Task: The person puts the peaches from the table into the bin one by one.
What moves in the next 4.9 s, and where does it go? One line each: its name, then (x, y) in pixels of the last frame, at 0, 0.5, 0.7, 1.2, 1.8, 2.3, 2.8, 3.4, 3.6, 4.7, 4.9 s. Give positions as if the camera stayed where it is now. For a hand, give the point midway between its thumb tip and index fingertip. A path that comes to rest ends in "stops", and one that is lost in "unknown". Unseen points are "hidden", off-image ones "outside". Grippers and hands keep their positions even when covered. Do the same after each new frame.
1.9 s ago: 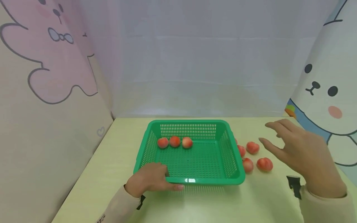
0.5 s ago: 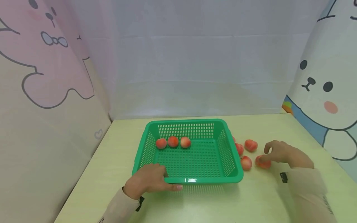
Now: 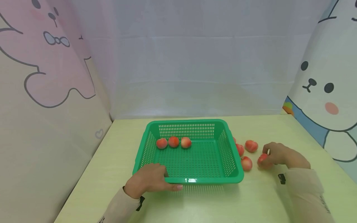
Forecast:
red-pink peach: (263, 160) (263, 158) (264, 158) (267, 155) (263, 144) (227, 132) (188, 116) (194, 131) (196, 133) (196, 141) (196, 142)
right hand: (261, 160) (259, 158) (261, 157) (265, 155) (257, 146) (222, 133) (186, 118) (192, 131) (197, 133) (198, 140) (197, 141)

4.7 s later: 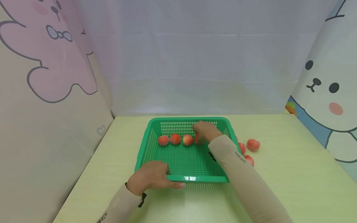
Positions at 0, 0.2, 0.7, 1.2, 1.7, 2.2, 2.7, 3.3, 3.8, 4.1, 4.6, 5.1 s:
red-pink peach: (253, 145) (253, 145) (253, 145) (253, 145) (253, 145) (253, 145) (253, 145) (253, 145) (254, 145) (255, 146) (258, 144) (260, 135)
right hand: (199, 138) (199, 139) (198, 139) (202, 119) (251, 118) (275, 125) (262, 133) (250, 145) (251, 148) (252, 150) (254, 147) (255, 134)

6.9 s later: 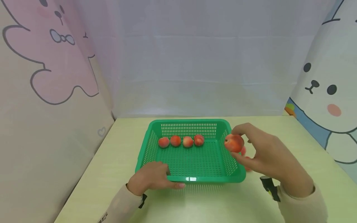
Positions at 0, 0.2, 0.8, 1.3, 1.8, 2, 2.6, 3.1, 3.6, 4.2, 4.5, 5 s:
red-pink peach: (234, 143) (229, 143) (173, 121) (164, 142) (163, 148) (162, 148) (161, 151) (161, 152) (163, 154) stops
right hand: (232, 144) (225, 143) (170, 123) (162, 142) (163, 149) (162, 150) (161, 153) (161, 152) (160, 138) (242, 131) (260, 135) (251, 149)

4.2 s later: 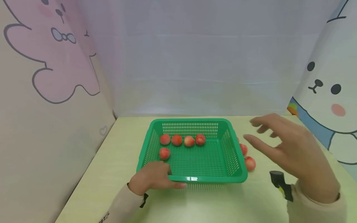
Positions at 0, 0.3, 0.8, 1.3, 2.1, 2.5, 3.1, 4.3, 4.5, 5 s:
red-pink peach: (250, 164) (250, 164) (250, 164) (250, 164) (249, 162) (250, 160) (253, 157) (257, 140) (257, 138) (254, 138)
right hand: (245, 131) (263, 135) (253, 149) (249, 158) (248, 162) (250, 161) (252, 156) (253, 140) stops

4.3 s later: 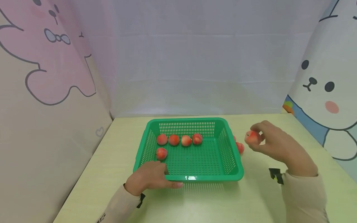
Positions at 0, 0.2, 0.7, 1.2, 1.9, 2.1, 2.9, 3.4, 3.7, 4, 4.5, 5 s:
red-pink peach: (252, 138) (252, 136) (249, 137) (244, 139) (240, 139) (241, 138) (203, 120) (171, 124) (171, 140) (172, 144) (173, 148) (174, 150)
right hand: (249, 139) (249, 138) (249, 138) (243, 141) (238, 141) (239, 141) (200, 124) (169, 125) (170, 139) (171, 145) (174, 149) (175, 150)

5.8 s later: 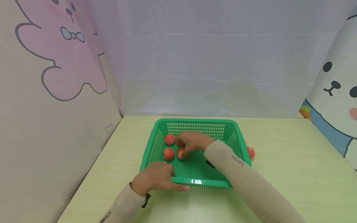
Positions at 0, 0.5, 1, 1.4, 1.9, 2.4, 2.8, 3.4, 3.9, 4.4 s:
right hand: (182, 152) (187, 131) (254, 141) (287, 127) (277, 124) (258, 130) (252, 145) (246, 154) (249, 155) (253, 151)

